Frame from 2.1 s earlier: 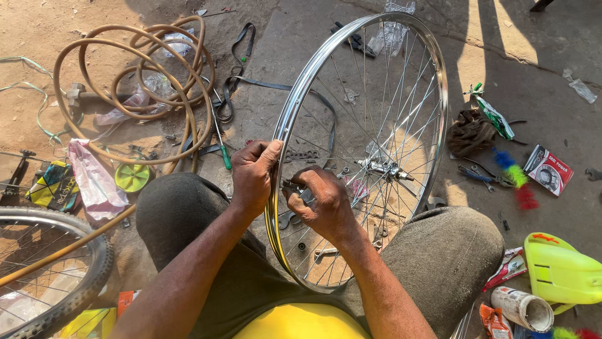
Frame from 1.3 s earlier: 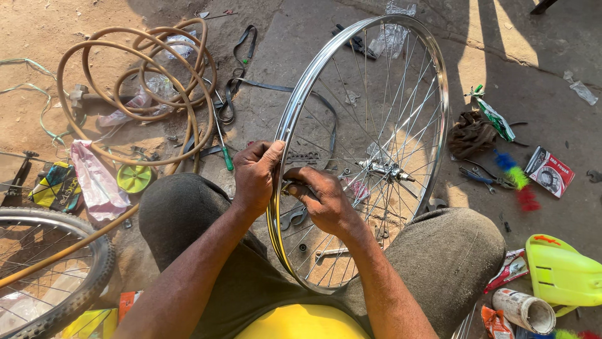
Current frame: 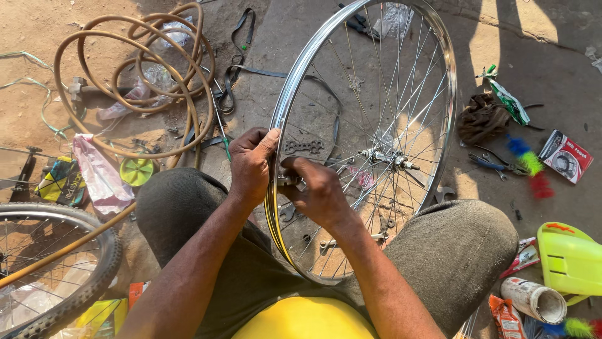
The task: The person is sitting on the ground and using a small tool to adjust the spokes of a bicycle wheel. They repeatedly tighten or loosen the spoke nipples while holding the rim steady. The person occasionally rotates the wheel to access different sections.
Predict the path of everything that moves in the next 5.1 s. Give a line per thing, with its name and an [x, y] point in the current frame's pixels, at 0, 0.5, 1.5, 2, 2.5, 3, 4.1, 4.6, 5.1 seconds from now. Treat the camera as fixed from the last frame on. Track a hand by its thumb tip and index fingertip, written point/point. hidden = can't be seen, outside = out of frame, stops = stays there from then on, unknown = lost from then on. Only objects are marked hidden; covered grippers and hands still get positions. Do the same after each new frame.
right hand: [277, 182]/[280, 165] [285, 181]/[281, 161] [284, 177]/[278, 169] [284, 181]/[281, 165] [282, 183]/[279, 165] [281, 182]/[278, 163] [292, 186]/[297, 172] [285, 182]/[293, 170] [286, 184]/[292, 173]

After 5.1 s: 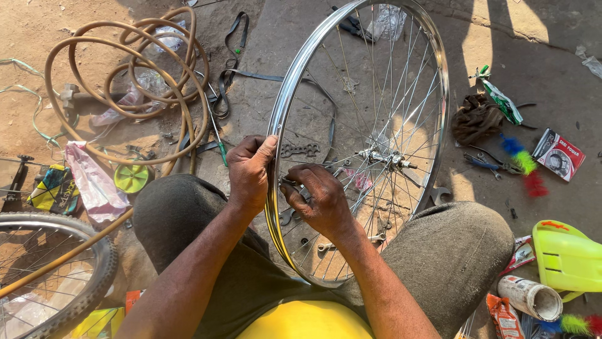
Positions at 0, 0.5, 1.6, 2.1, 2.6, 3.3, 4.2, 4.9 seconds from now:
small metal spoke wrench: [293, 186] [296, 188] [292, 207] [291, 208] [291, 210] [317, 176] [289, 199] [293, 197]
right hand: [285, 190]/[291, 179] [285, 190]/[290, 178] [297, 216]/[291, 201] [294, 230]/[295, 218] [299, 222]/[289, 203] [316, 185]/[322, 180] [283, 203]/[286, 196] [285, 201]/[290, 183]

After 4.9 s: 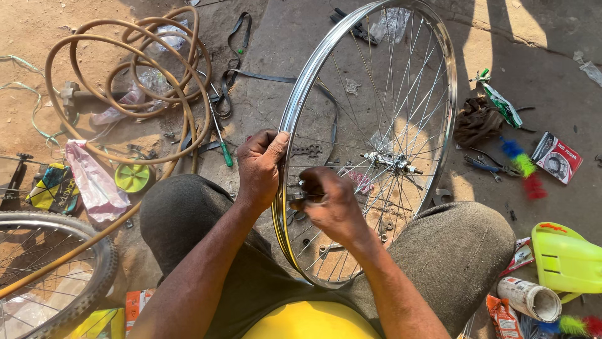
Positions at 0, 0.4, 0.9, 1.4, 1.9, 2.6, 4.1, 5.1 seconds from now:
small metal spoke wrench: [298, 195] [298, 195] [294, 199] [297, 196] [294, 197] [292, 181] [291, 195] [300, 180]
right hand: [291, 200]/[295, 181] [300, 200]/[295, 188] [293, 199]/[287, 190] [296, 212]/[301, 202] [300, 193]/[293, 180] [297, 184]/[292, 176] [285, 215]/[282, 193] [299, 188]/[306, 179]

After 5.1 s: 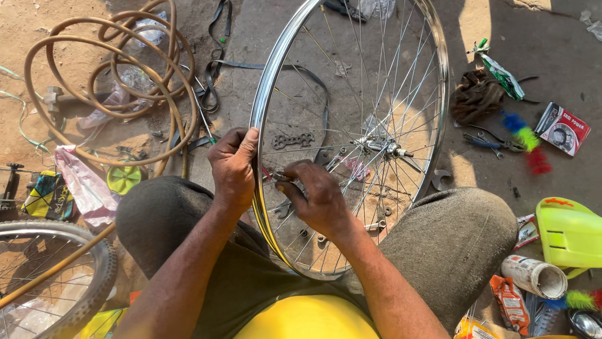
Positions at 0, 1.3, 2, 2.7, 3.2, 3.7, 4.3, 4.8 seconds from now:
small metal spoke wrench: [282, 177] [278, 181] [272, 187] [271, 191] [278, 194] [273, 181] [277, 189] [269, 191]
right hand: [282, 185]/[288, 175] [275, 191]/[267, 177] [269, 186]/[266, 172] [267, 189]/[264, 178] [282, 202]/[278, 192] [276, 186]/[270, 176] [270, 203]/[265, 184] [267, 208]/[275, 194]

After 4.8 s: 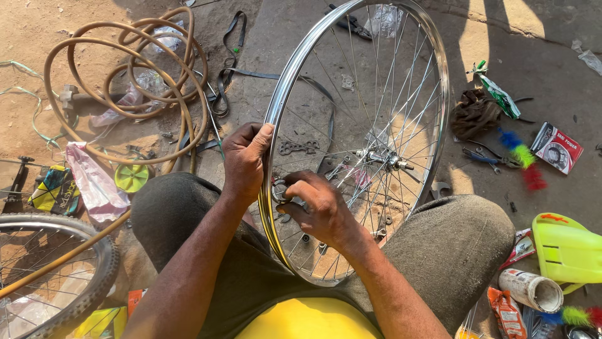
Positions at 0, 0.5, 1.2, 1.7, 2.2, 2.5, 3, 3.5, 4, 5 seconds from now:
small metal spoke wrench: [280, 190] [278, 192] [282, 167] [282, 175] [287, 189] [283, 184] [282, 190] [281, 188] [275, 193] [278, 185]
right hand: [278, 207]/[286, 194] [287, 192]/[281, 180] [285, 171]/[281, 161] [283, 184]/[285, 172] [277, 200]/[281, 175] [275, 201]/[282, 175] [291, 202]/[270, 173] [282, 208]/[290, 201] [280, 190]/[269, 182] [282, 200]/[286, 189]

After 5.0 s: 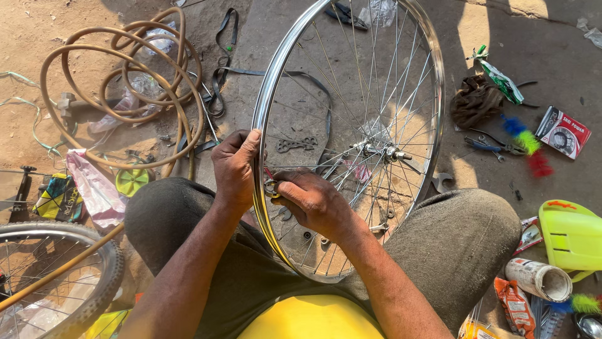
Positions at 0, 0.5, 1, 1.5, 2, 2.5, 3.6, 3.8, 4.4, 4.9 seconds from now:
right hand: [276, 203]/[279, 192] [285, 197]/[279, 185] [276, 198]/[283, 183] [278, 197]/[281, 182] [281, 189]/[282, 178] [284, 196]/[283, 177] [282, 199]/[280, 183] [284, 199]/[280, 183] [283, 192]/[272, 179] [283, 205]/[286, 196]

